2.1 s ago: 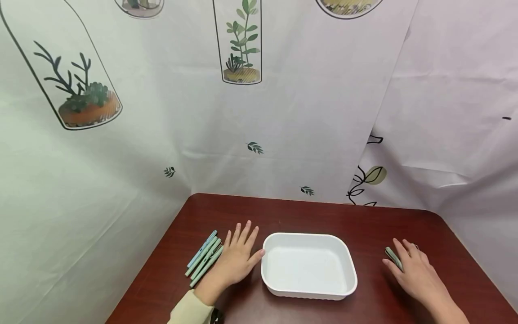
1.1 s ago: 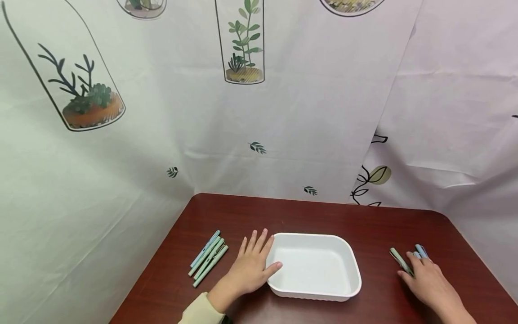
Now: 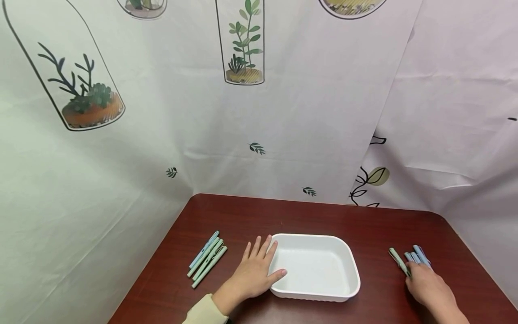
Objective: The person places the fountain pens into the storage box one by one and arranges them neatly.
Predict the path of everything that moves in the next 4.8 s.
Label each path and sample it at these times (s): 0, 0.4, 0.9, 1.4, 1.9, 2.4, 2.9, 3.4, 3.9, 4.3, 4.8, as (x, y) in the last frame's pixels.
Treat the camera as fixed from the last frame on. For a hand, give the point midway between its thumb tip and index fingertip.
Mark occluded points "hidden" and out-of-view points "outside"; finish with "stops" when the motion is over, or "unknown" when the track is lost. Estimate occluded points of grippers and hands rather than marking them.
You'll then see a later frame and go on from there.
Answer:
light green fountain pen: (405, 267) (403, 263) (400, 263) (395, 260) (379, 258) (366, 259) (354, 258) (343, 257) (332, 256) (323, 257) (312, 260)
right hand: (410, 277) (406, 268) (399, 263) (394, 258) (380, 259) (365, 260) (353, 259) (343, 257) (331, 257) (322, 258) (311, 261)

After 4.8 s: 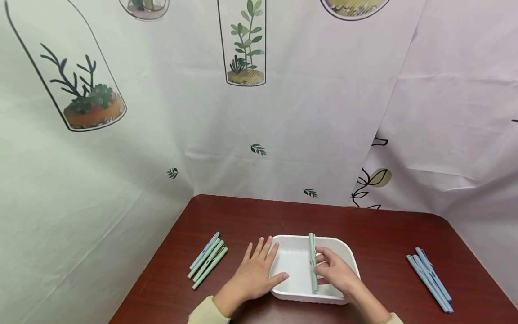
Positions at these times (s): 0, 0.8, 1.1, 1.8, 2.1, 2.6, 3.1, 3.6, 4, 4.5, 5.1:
light green fountain pen: (313, 262) (293, 265) (289, 265) (282, 267) stops
right hand: (312, 263) (291, 267) (287, 269) (279, 274) (279, 276) (281, 276) (288, 273) (299, 266) (314, 259) (335, 255) (355, 258)

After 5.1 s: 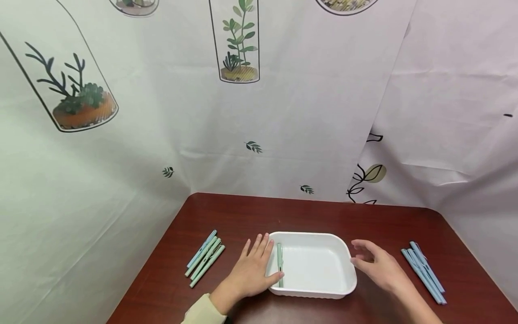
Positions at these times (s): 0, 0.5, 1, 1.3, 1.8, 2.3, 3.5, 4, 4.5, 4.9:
light blue fountain pen: (421, 276) (421, 276) (421, 276) (421, 276) (421, 276) (421, 276) (419, 273) (415, 271) (412, 269) (409, 267)
right hand: (351, 254) (367, 254) (383, 253) (391, 254) (402, 256) (412, 260) (420, 277) unknown

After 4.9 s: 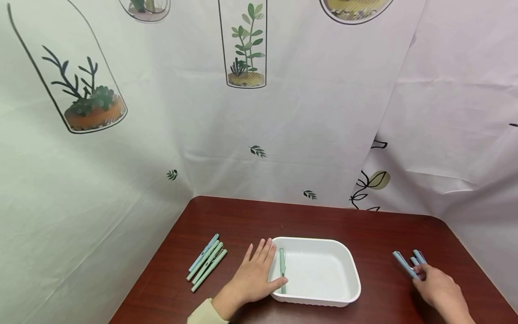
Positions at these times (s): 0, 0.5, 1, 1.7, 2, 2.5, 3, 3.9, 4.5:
light blue fountain pen: (414, 274) (405, 270) (396, 271) (387, 271) (382, 270) (372, 269) (364, 267) (351, 267) (344, 265)
right hand: (418, 282) (406, 275) (393, 269) (384, 268) (379, 267) (369, 268) (360, 267) (348, 266) (341, 265)

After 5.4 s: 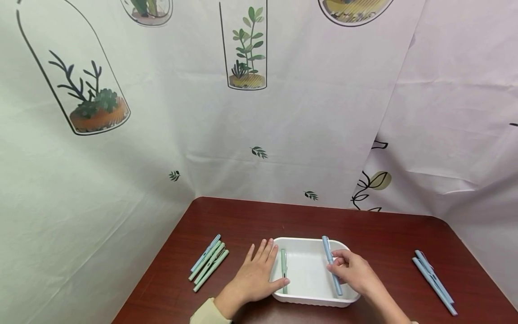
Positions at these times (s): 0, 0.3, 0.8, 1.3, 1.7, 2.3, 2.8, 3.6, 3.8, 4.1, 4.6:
light blue fountain pen: (333, 265) (328, 265) (319, 266) (310, 268) (301, 270) (296, 271) stops
right hand: (327, 266) (323, 266) (314, 267) (305, 270) (297, 273) (292, 275) (291, 278) (290, 278) (290, 278) (291, 275) (303, 265)

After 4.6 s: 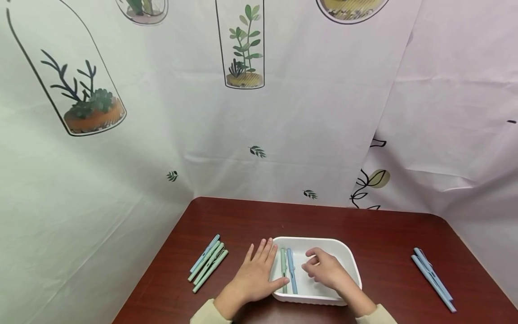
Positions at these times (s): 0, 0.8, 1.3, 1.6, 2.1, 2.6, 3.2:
right hand: (302, 265) (331, 261) (350, 260) (360, 261) (375, 262) (386, 264) (399, 266)

